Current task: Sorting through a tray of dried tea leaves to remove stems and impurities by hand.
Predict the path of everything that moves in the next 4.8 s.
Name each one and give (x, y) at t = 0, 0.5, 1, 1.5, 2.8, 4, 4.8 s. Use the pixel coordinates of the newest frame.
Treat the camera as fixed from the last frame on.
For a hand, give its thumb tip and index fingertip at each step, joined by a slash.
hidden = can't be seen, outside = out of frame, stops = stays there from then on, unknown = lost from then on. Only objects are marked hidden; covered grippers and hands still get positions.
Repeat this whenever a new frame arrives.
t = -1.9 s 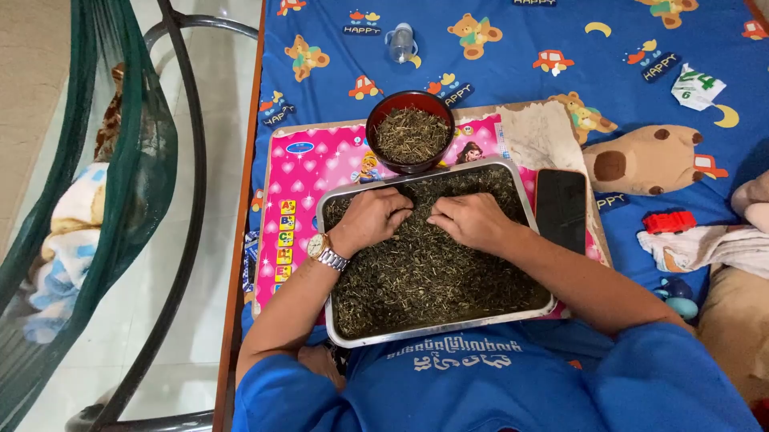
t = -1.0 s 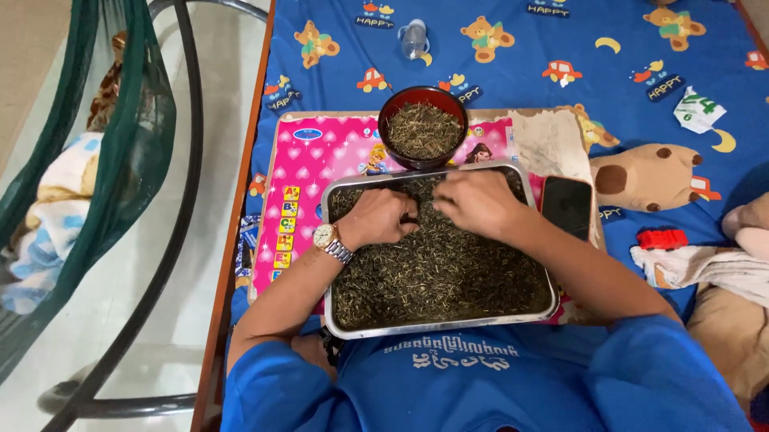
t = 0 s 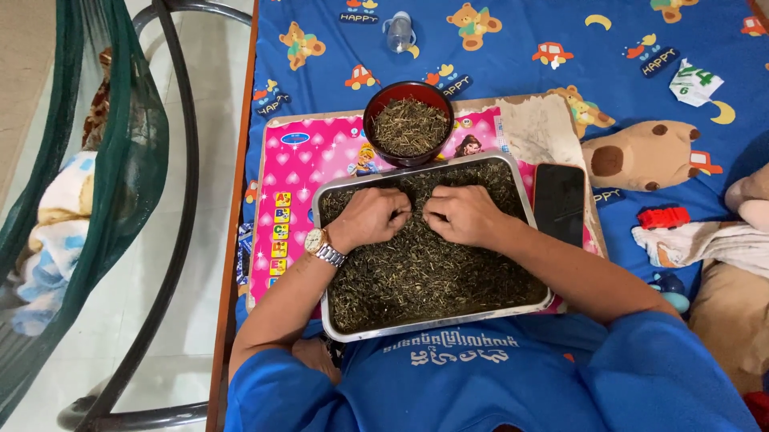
thin pale tea stem: hidden hidden hidden hidden hidden (423, 213) (421, 170)
left hand: (405, 218)/(400, 217) (402, 220)/(399, 218) (400, 223)/(395, 223) (401, 220)/(396, 221) (402, 219)/(393, 220) (406, 207)/(406, 205) (404, 178)/(405, 177)
right hand: (427, 217)/(435, 220) (433, 207)/(425, 207) (441, 159)/(431, 156) (421, 184)/(416, 174) (430, 232)/(430, 228) (429, 216)/(431, 219) (433, 168)/(428, 164)

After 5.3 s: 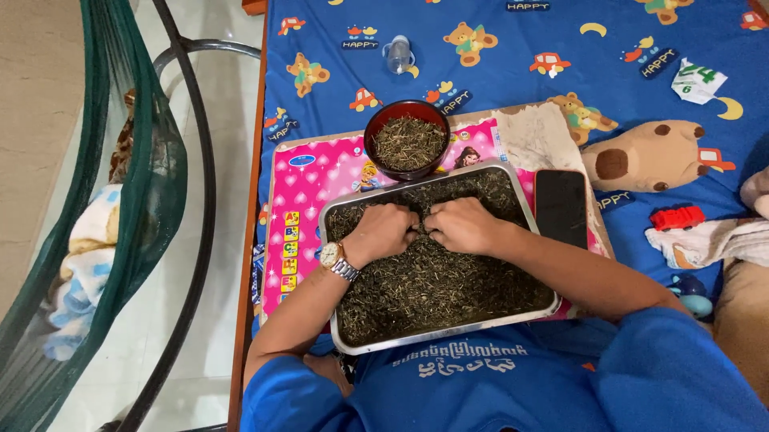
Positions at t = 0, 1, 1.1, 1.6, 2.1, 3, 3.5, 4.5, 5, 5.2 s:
left hand: (411, 238)/(408, 235) (409, 231)/(404, 229) (409, 230)/(405, 226) (409, 226)/(406, 224) (413, 225)/(415, 221) (396, 153)/(403, 151) (410, 238)/(410, 231) (411, 239)/(412, 235) stops
right hand: (435, 237)/(434, 231) (432, 233)/(437, 231) (432, 232)/(436, 230) (434, 225)/(433, 226) (430, 226)/(430, 226) (432, 157)/(422, 156) (436, 235)/(433, 226) (435, 225)/(429, 226) (430, 225)/(427, 224) (430, 206)/(424, 205)

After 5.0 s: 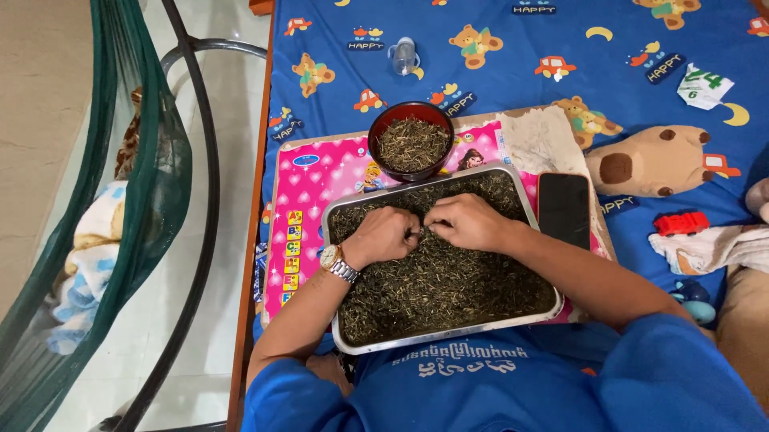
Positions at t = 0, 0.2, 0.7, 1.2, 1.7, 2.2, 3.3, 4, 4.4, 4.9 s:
left hand: (412, 241)/(406, 242) (413, 241)/(411, 240) (411, 240)/(415, 235) (412, 245)/(415, 239) (414, 240)/(412, 238) (412, 235)/(402, 239) (412, 230)/(406, 233) (403, 206)/(412, 206) (402, 159)/(406, 153) (419, 242)/(415, 238)
right hand: (434, 227)/(430, 226) (434, 207)/(428, 207) (422, 184)/(411, 170) (439, 242)/(439, 236) (437, 242)/(442, 238) (438, 235)/(443, 234) (438, 227)/(437, 232) (446, 195)/(429, 198) (428, 149)/(415, 140) (440, 236)/(441, 229)

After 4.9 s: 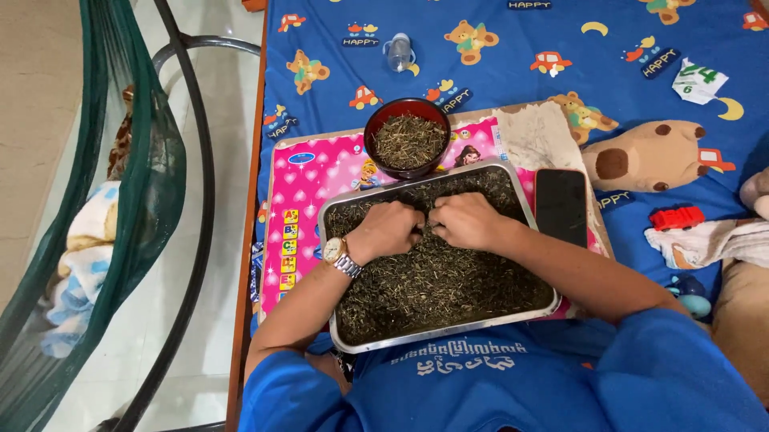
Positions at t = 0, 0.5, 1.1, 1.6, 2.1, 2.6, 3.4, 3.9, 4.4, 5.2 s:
left hand: (417, 240)/(412, 236) (414, 234)/(409, 236) (413, 229)/(405, 229) (414, 222)/(404, 226) (414, 223)/(403, 226) (411, 226)/(402, 229) (413, 208)/(411, 211) (410, 189)/(410, 194) (414, 242)/(409, 243) (411, 230)/(410, 233)

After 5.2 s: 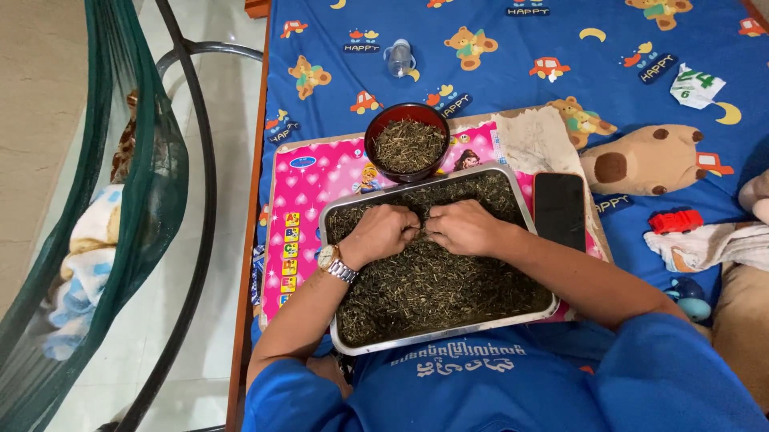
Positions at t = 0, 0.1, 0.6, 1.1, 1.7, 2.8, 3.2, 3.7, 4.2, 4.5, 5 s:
left hand: (409, 233)/(409, 235) (409, 234)/(408, 235) (410, 231)/(406, 233) (415, 229)/(411, 233) (416, 228)/(415, 227) (420, 225)/(416, 223) (415, 223)/(415, 221) (414, 224)/(418, 221) (418, 230)/(424, 225) (417, 239)/(423, 234) (415, 243)/(413, 241)
right hand: (431, 241)/(437, 235) (432, 239)/(436, 235) (427, 238)/(432, 231) (428, 228)/(433, 228) (430, 225)/(433, 228) (429, 226)/(433, 228) (432, 214)/(434, 222) (424, 166)/(416, 162) (438, 241)/(441, 232) (436, 236)/(441, 233) (435, 231)/(442, 231)

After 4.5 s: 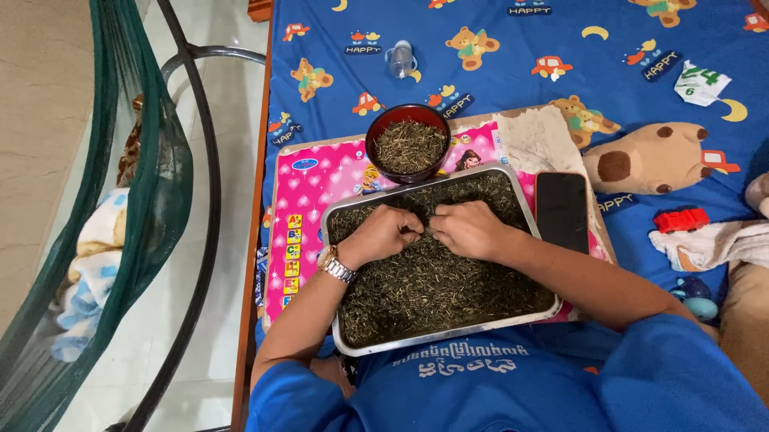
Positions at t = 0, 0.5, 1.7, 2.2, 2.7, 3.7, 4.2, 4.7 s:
left hand: (418, 239)/(424, 234) (416, 244)/(415, 242) (408, 236)/(402, 236) (412, 238)/(401, 240) (412, 236)/(398, 238) (410, 233)/(405, 234) (411, 242)/(410, 241) (413, 249)/(415, 244)
right hand: (437, 237)/(443, 234) (437, 232)/(443, 232) (435, 238)/(441, 237) (436, 232)/(437, 235) (436, 231)/(435, 233) (419, 167)/(412, 155) (436, 243)/(439, 235) (438, 246)/(443, 243)

